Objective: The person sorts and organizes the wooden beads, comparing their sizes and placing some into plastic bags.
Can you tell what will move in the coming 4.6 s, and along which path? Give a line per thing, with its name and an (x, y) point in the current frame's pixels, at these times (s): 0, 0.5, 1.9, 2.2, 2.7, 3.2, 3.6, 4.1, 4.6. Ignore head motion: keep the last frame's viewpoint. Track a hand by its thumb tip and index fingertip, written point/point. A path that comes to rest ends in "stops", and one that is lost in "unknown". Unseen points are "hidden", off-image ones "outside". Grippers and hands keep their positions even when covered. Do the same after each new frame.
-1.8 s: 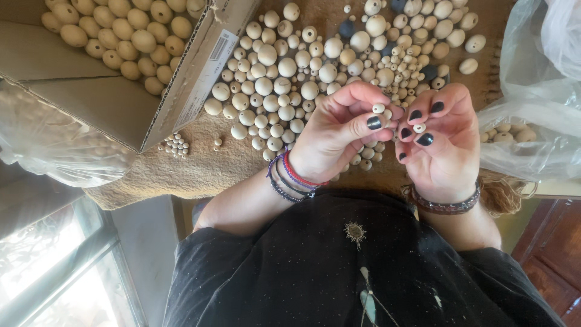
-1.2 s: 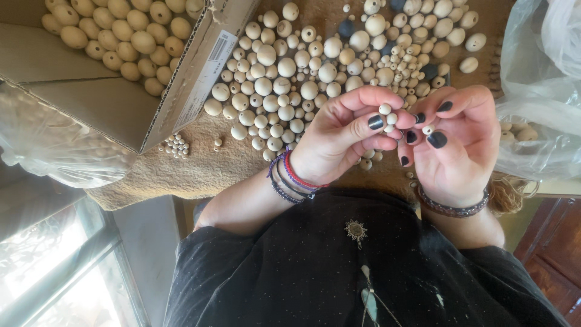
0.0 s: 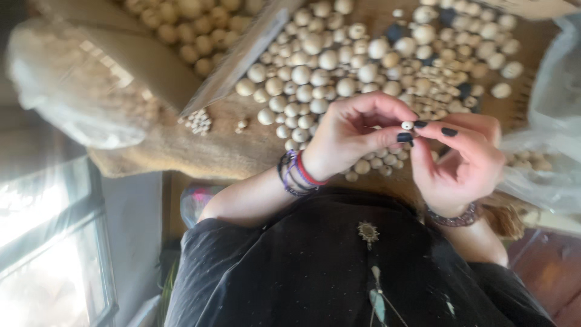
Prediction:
small wooden bead: hidden hidden hidden hidden hidden (454, 109) (452, 150) (450, 159) (461, 159)
few small wooden beads: hidden hidden hidden hidden hidden (445, 120) (446, 127) (447, 137) (447, 149)
left hand: (401, 139)/(412, 118) (250, 128)/(248, 123) (368, 47)/(382, 42) (392, 21)/(412, 25) (403, 21)/(411, 23) (442, 113)/(462, 99) (439, 149)/(458, 137) (439, 158)/(453, 140) (438, 153)/(455, 132)
right hand: (417, 132)/(434, 129) (317, 149)/(316, 133) (393, 143)/(397, 131) (413, 142)/(421, 130) (415, 136)/(421, 125) (461, 130)/(469, 123) (454, 150)/(471, 142) (448, 154)/(464, 153) (453, 156)/(468, 151)

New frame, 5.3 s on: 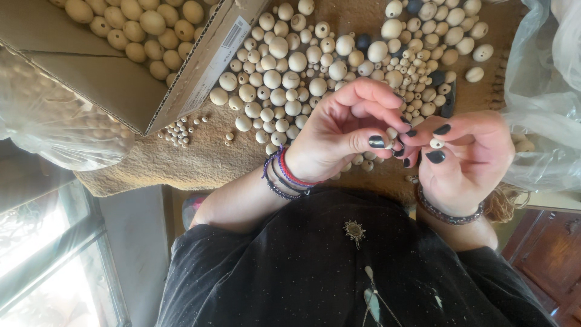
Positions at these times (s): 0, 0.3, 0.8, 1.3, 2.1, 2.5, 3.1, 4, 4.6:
small wooden bead: (437, 143) (440, 141) (416, 130) hidden hidden hidden hidden hidden hidden
few small wooden beads: (392, 135) (392, 133) (391, 118) hidden hidden hidden hidden hidden hidden
left hand: (378, 139)/(397, 105) (378, 132)/(396, 103) (387, 130)/(386, 93) (388, 129)/(396, 116) (204, 134)/(203, 128) (201, 126)/(195, 117) (195, 116)/(171, 103) (234, 132)/(228, 123) (144, 166)/(144, 160)
right hand: (441, 144)/(445, 133) (445, 139)/(442, 132) (413, 135)/(423, 123) (409, 136)/(410, 117) (313, 143)/(308, 132) (314, 139)/(311, 130) (313, 141)/(304, 130) (328, 143)/(321, 134) (272, 174)/(260, 165)

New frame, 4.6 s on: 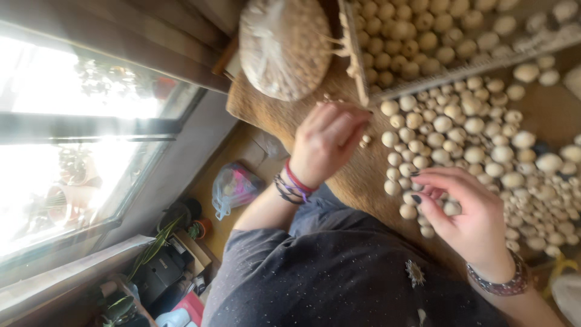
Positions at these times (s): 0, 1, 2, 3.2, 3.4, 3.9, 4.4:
clear plastic bag of wooden beads: (284, 47) (258, 25) (268, 25) (268, 25) (266, 27) (259, 25) (257, 26)
left hand: (363, 117)/(364, 113) (257, 34)/(254, 23) (271, 39)/(262, 28) (271, 36)/(268, 30) (270, 33)/(268, 29) (255, 36)/(246, 26) (239, 46)/(230, 37)
right hand: (420, 191)/(417, 178) (271, 33)/(267, 30) (280, 28)/(273, 28) (272, 22)/(269, 24) (280, 32)/(273, 25) (295, 18)/(275, 0) (302, 8)/outside

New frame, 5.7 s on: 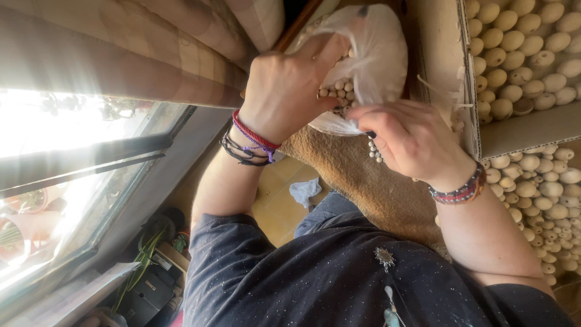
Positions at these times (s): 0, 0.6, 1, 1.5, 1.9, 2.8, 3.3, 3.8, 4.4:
clear plastic bag of wooden beads: (352, 71) (377, 60) (374, 68) (375, 75) (355, 67) stops
left hand: (330, 91)/(339, 43) (357, 78)/(369, 62) (353, 101)/(373, 24) (363, 98)/(379, 33) (433, 179)/(435, 179) (496, 185)/(514, 178) (535, 182)/(546, 182) (558, 186)/(575, 188) (568, 223)/outside
right hand: (373, 117)/(369, 119) (385, 119)/(396, 96) (377, 115)/(429, 25) (385, 117)/(425, 49) (487, 200)/(490, 179) (496, 263)/(499, 246) (532, 282)/(541, 269) (550, 282)/(558, 270) (564, 195)/(573, 193)

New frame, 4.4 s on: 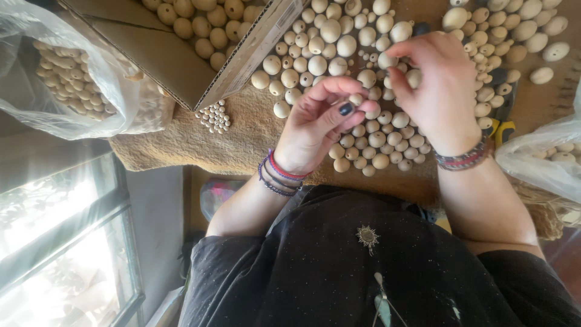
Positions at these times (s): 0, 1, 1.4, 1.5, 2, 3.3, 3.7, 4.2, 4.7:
medium wooden bead: (356, 100) (400, 109) hidden hidden hidden hidden hidden hidden hidden
left hand: (348, 109)/(356, 88) (390, 126)/(391, 94) (331, 85)/(345, 83) (321, 83)/(337, 77) (328, 90)/(343, 85) (191, 142)/(209, 131) (47, 102)/(36, 73) (304, 75)/(324, 58) (326, 45)/(337, 21)
right hand: (392, 63)/(392, 57) (404, 111)/(377, 103) (407, 49)/(399, 48) (392, 17)/(387, 20) (382, 27)/(377, 25) (376, 137)/(368, 126) (372, 139)/(362, 129) (382, 133)/(376, 124) (406, 120)/(399, 109)

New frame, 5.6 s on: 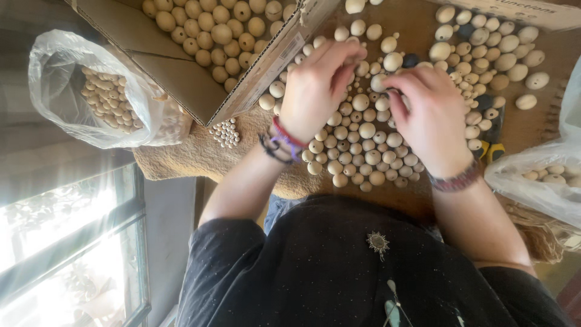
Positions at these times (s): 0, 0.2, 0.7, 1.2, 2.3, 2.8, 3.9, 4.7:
handful of small wooden beads: hidden (350, 99) (342, 137) (374, 159) (309, 117) (319, 111) (338, 121) (311, 118)
small wooden bead: hidden hidden hidden hidden hidden (380, 109) (386, 135) hidden
small wooden bead: hidden hidden hidden hidden hidden (375, 115) (377, 138) hidden
left hand: (350, 59)/(358, 55) (344, 108)/(352, 93) (338, 146)/(346, 129) (374, 165)/(380, 151) (300, 112)/(315, 102) (309, 106)/(328, 96) (328, 114)/(352, 105) (296, 103)/(308, 103)
right hand: (389, 89)/(385, 85) (371, 75)/(372, 79) (370, 71)/(372, 70) (402, 155)/(421, 143) (358, 86)/(351, 80) (379, 111)/(375, 103) (385, 140)/(394, 124) (357, 91)/(359, 87)

